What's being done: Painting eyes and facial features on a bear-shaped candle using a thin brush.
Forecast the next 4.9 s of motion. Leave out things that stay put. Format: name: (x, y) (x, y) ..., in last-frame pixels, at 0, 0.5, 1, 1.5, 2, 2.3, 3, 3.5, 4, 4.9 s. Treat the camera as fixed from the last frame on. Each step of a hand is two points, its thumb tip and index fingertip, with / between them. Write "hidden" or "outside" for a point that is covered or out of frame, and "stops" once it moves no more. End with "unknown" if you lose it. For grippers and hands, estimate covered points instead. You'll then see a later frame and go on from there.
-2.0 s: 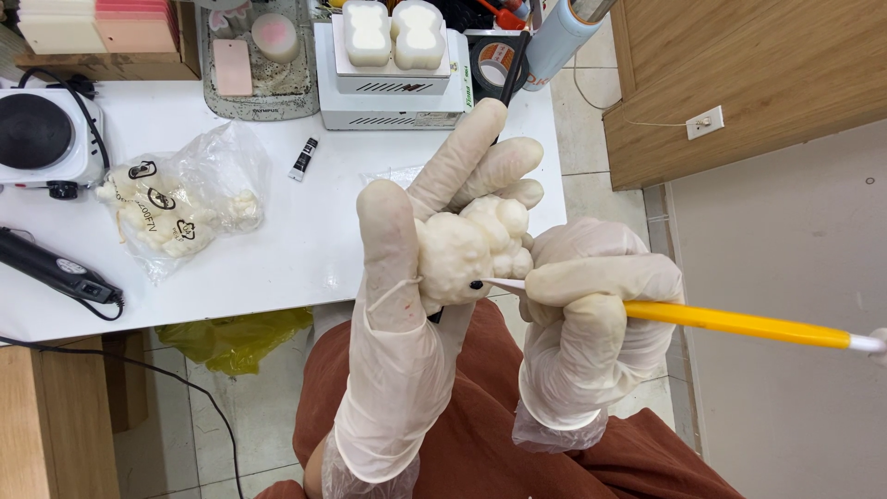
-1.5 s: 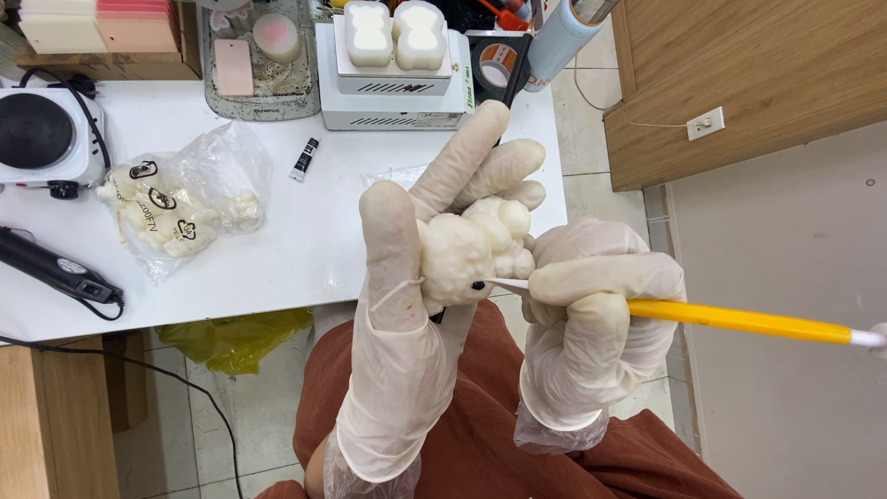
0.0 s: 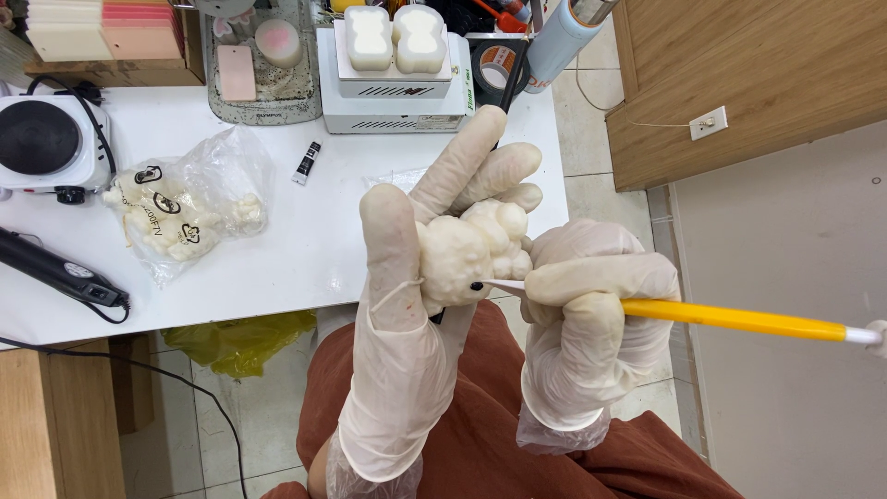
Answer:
white bear candle with one eye: (471, 252) (472, 253) (454, 270) (442, 263) (424, 293) (371, 285) (391, 224) (404, 234) (388, 276) (400, 282)
yellow sculpting tool: (686, 313) (686, 310) (774, 370) (668, 291) (711, 319) (828, 301) (712, 269) (679, 329) (576, 439) (579, 434)
thin black paintbrush: (510, 87) (510, 89) (543, 115) (495, 190) (480, 276) (441, 267) (439, 145) (422, 115) (312, 138) (330, 142)
left hand: (352, 184)/(483, 132) (351, 190)/(484, 133) (341, 213)/(513, 153) (325, 186)/(491, 171) (311, 159)/(501, 240) (220, 147)/(458, 234) (246, 167)/(421, 132) (257, 236)/(409, 124) (257, 400)/(298, 184) (307, 327)/(301, 167)
right hand: (599, 295)/(562, 285) (596, 288)/(563, 287) (721, 322)/(696, 307) (684, 272)/(676, 244) (720, 294)/(718, 251) (864, 252)/(873, 185) (690, 241)/(662, 209) (613, 299)/(586, 278) (498, 402)/(489, 374) (520, 399)/(512, 375)

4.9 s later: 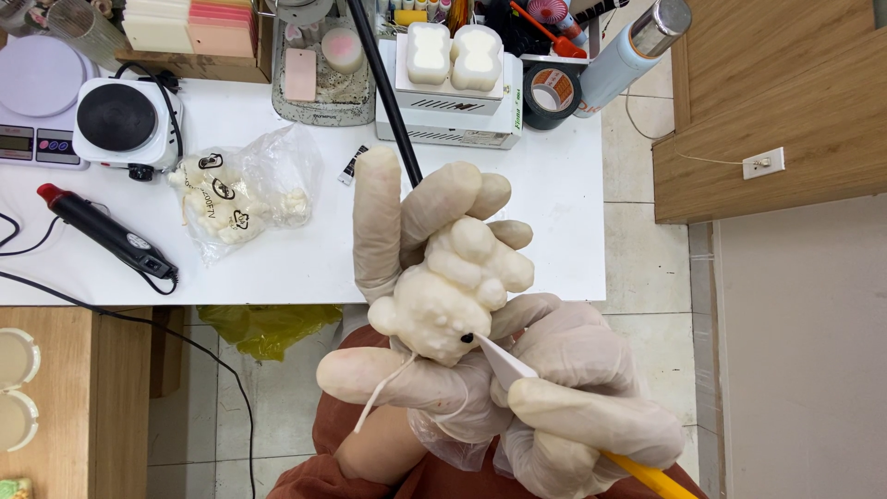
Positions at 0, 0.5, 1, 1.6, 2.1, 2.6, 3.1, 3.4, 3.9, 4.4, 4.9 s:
white bear candle with one eye: (453, 290) (455, 289) (456, 289) (466, 283) (466, 276) (461, 277) (457, 277) (450, 278) (456, 260) (451, 240) (439, 229)
yellow sculpting tool: (614, 457) (611, 462) (626, 456) (625, 453) (614, 458) (611, 457) (592, 460) (600, 470) (625, 479) (534, 475) (538, 487)
thin black paintbrush: (407, 155) (411, 150) (413, 145) (425, 124) (425, 117) (416, 121) (406, 130) (399, 139) (475, 137) (451, 136) (438, 129)
left hand: (371, 321)/(373, 172) (337, 377)/(385, 165) (317, 405)/(381, 163) (328, 373)/(405, 145) (332, 368)/(420, 143) (328, 364)/(410, 144) (330, 376)/(398, 151) (322, 381)/(379, 154) (309, 272)/(437, 156) (324, 250)/(426, 142) (318, 243)/(415, 137)
right hand: (559, 416)/(551, 392) (554, 417)/(548, 394) (571, 417)/(552, 393) (574, 435)/(548, 392) (539, 414)/(533, 381) (534, 411)/(529, 383) (510, 401)/(512, 380) (524, 423)/(522, 385) (580, 464)/(557, 418) (442, 439)/(441, 410) (444, 441)/(451, 411)

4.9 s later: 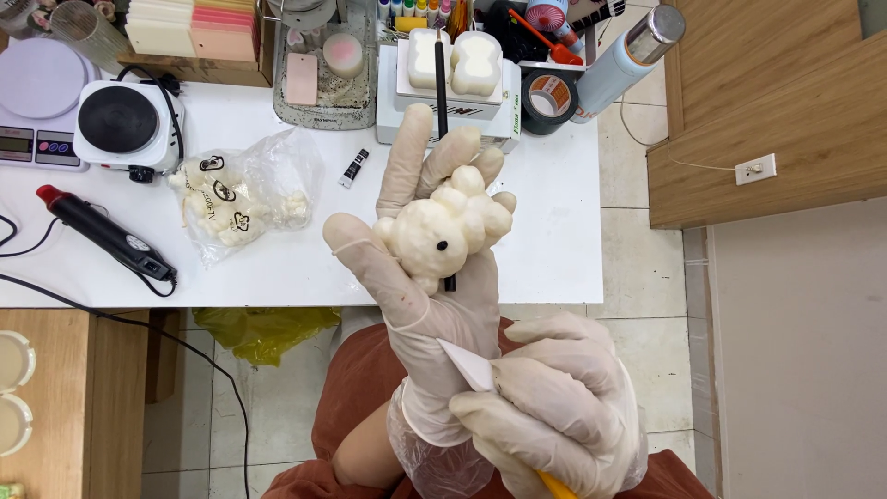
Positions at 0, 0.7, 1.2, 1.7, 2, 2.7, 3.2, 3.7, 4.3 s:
white bear candle with one eye: (445, 227) (464, 245) (459, 254) stops
yellow sculpting tool: (545, 477) (589, 430) (596, 434) (589, 433) (591, 430) (592, 425) (598, 426) (601, 422) (607, 421)
thin black paintbrush: (443, 130) (478, 132) (452, 141) (444, 146) (443, 145) (436, 148) (433, 148) stops
left hand: (329, 241)/(421, 138) (328, 254)/(448, 140) (319, 290)/(428, 148) (323, 302)/(419, 152) (327, 304)/(423, 153) (331, 306)/(415, 153) (337, 308)/(406, 142) (341, 304)/(403, 155) (346, 308)/(402, 148)
right hand: (451, 434)/(458, 404) (506, 364)/(501, 349) (504, 425)/(510, 374) (502, 442)/(504, 367) (496, 427)/(502, 363) (505, 413)/(509, 357) (526, 422)/(516, 363) (512, 401)/(507, 361) (552, 415)/(524, 356)

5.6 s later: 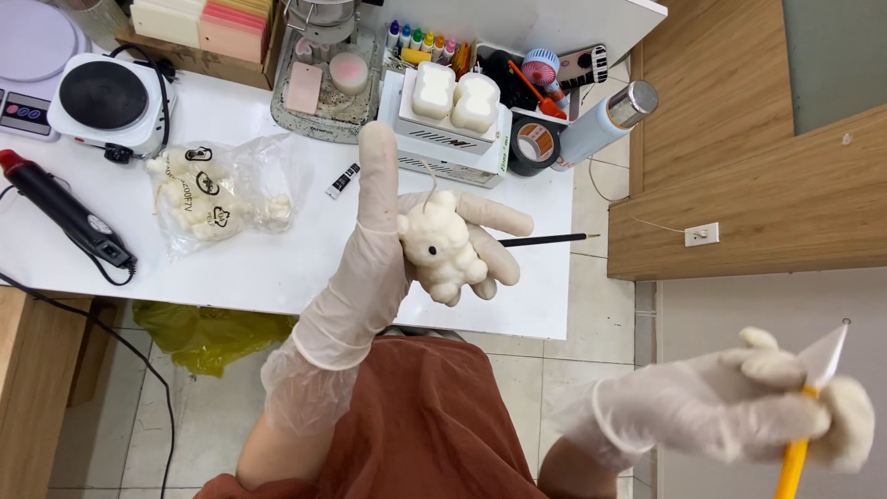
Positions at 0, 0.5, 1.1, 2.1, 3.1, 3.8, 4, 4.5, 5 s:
white bear candle with one eye: (441, 248) (404, 200) (393, 124) (393, 243) (362, 270) (435, 265) (449, 261) (472, 236) (461, 208)
yellow sculpting tool: (802, 430) (537, 235) (452, 173) (449, 179) stops
thin black paintbrush: (507, 243) (470, 224) (445, 169) (439, 248) (765, 336) (463, 271) (475, 268) (496, 251) (477, 215)
left hand: (344, 125)/(516, 230) (322, 89)/(471, 214) (324, 68)/(447, 168) (317, 197)/(424, 235) (315, 229)/(370, 234) (396, 215)/(448, 260) (424, 212)/(448, 257) (429, 207)/(463, 251) (427, 238)/(405, 190)
right hand: (802, 414)/(788, 381) (536, 238)/(545, 241) (461, 180)/(472, 179) (439, 271)/(456, 241) (791, 341)/(779, 306) (424, 304)/(450, 281) (433, 294)/(461, 272) (453, 271)/(478, 249) (449, 237)/(460, 207)

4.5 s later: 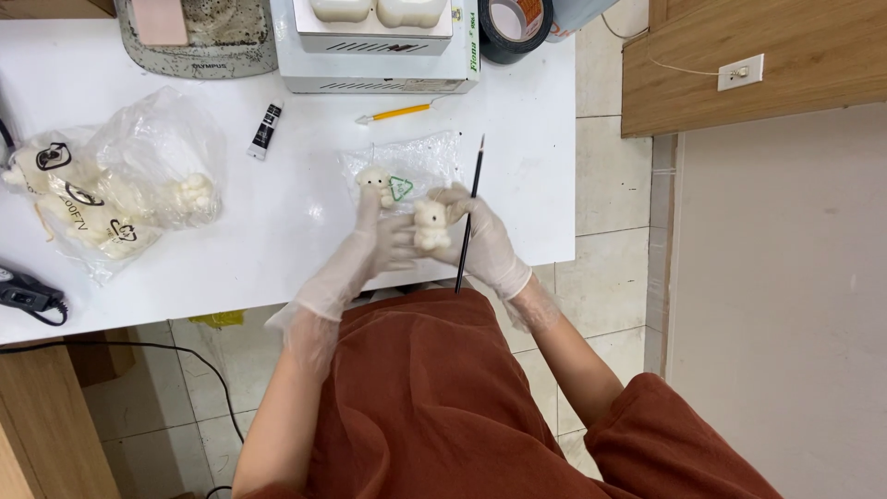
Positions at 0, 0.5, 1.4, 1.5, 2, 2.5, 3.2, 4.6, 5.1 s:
white bear candle with one eye: (431, 225) (414, 167) (414, 178) stops
white bear candle with two eyes: (374, 186) (374, 186) (380, 196) (382, 197) (354, 206) (331, 232) (411, 264) (411, 357) (440, 386)
yellow sculpting tool: (401, 111) (401, 111) (401, 111) (401, 111) (401, 111) (401, 111) (401, 111) (553, 134) (746, 416)
thin black paintbrush: (470, 216) (441, 160) (485, 198) (476, 199) (487, 196) (452, 250) (431, 310) (316, 458) outside
left hand: (368, 190)/(429, 223) (383, 209)/(338, 152) (389, 219)/(372, 164) (388, 220)/(373, 167) (384, 228)/(347, 167) (364, 275)/(305, 182) (467, 347)/(369, 217) (428, 461)/(364, 315) outside/(423, 344)
right hand: (421, 252)/(446, 219) (411, 197)/(418, 153) (434, 214)/(466, 187) (427, 215)/(458, 189) (439, 203)/(467, 189) (419, 249)/(421, 235) (392, 296)/(406, 279) (529, 120)/(529, 100) outside/(732, 463)

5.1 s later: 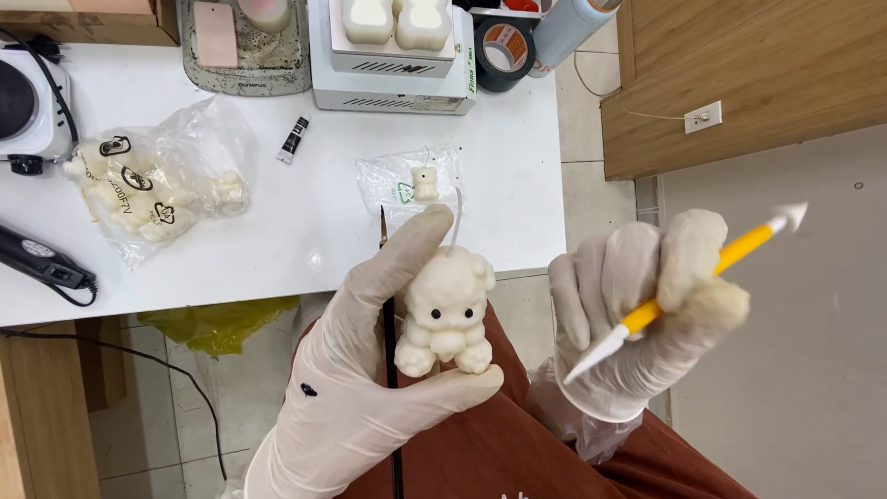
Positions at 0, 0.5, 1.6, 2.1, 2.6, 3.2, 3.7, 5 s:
white bear candle with two eyes: (446, 313) (457, 313) (457, 312) (456, 313) (418, 234) (478, 320) (479, 334) (489, 331)
yellow sculpting tool: (686, 288) (710, 330) (685, 357) (703, 342) (532, 485) (748, 321) (736, 309) (735, 310)
thin black paintbrush: (389, 353) (401, 357) (402, 355) (400, 358) (380, 315) (405, 365) (407, 357) (418, 354)
left hand: (487, 377)/(437, 224) (503, 389)/(442, 222) (508, 383)/(440, 219) (502, 385)/(437, 217) (481, 299)/(389, 152) (510, 396)/(484, 224) (501, 416)/(499, 243) (514, 414)/(510, 239)
right hand: (755, 295)/(674, 311) (629, 294)/(606, 294) (618, 331)/(595, 325) (601, 311)/(598, 332) (461, 407)/(457, 411) (719, 317)/(642, 318) (699, 313)/(606, 321) (662, 287)/(592, 338)

